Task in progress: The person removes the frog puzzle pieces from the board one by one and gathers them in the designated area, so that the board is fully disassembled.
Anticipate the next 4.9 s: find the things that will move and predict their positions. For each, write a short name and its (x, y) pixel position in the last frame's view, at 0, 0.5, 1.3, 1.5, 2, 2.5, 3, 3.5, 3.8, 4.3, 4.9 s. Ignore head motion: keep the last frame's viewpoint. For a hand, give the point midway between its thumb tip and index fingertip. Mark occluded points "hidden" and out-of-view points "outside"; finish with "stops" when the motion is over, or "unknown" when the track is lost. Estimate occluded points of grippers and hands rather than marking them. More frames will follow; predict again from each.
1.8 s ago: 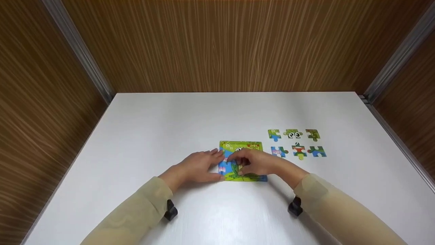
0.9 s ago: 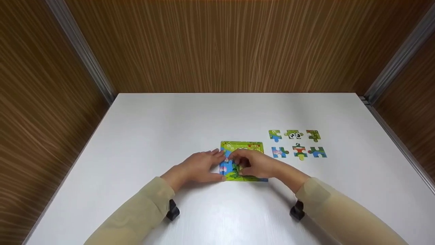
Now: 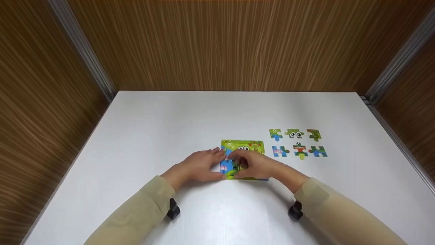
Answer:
blue corner puzzle piece with pink lotus and lily pad: (230, 167) (229, 167) (231, 165) (239, 162) (272, 163) (284, 170) (284, 171) (284, 171) (284, 171) (284, 170) hidden
right hand: (235, 167) (235, 165) (238, 162) (245, 159) (276, 161) (289, 168) (288, 169) (288, 169) (288, 168) (287, 164) (255, 163)

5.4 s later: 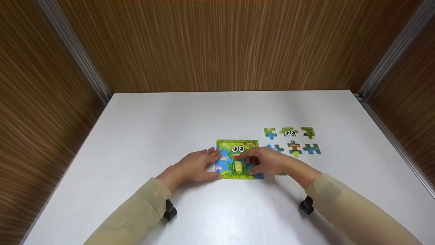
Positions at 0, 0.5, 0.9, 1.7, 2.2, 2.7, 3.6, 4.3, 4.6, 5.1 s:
green puzzle piece with frog's yellow belly: (239, 169) (239, 169) (239, 169) (239, 169) (239, 169) (239, 169) (239, 168) (238, 169) (239, 168) (248, 166)
left hand: (225, 163) (225, 163) (225, 163) (225, 163) (225, 163) (226, 163) (235, 169) stops
right hand: (246, 164) (245, 164) (244, 165) (245, 167) (245, 168) (248, 167) (247, 167) (245, 170) (247, 171) (256, 165)

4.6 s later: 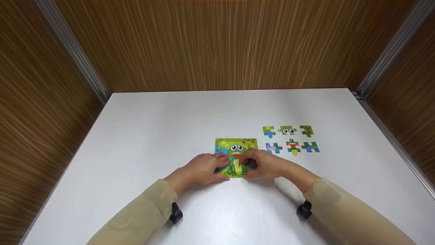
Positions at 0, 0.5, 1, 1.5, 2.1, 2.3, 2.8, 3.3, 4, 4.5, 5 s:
green puzzle piece with frog's yellow belly: (238, 167) (247, 164) (276, 158) (293, 163) (301, 165) stops
right hand: (246, 169) (254, 163) (283, 157) (301, 163) (308, 165) (308, 165) (307, 164) (290, 152) (258, 160) (253, 163) (252, 166)

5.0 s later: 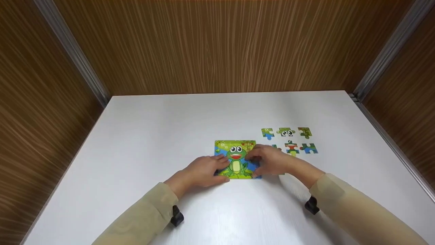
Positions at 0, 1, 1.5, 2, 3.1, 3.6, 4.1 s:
blue corner puzzle piece with frog's leg: (250, 168) (251, 168) (251, 168) (251, 167) (274, 160) (308, 159) (315, 164)
right hand: (251, 167) (252, 168) (252, 169) (253, 170) (276, 159) (310, 157) (317, 163)

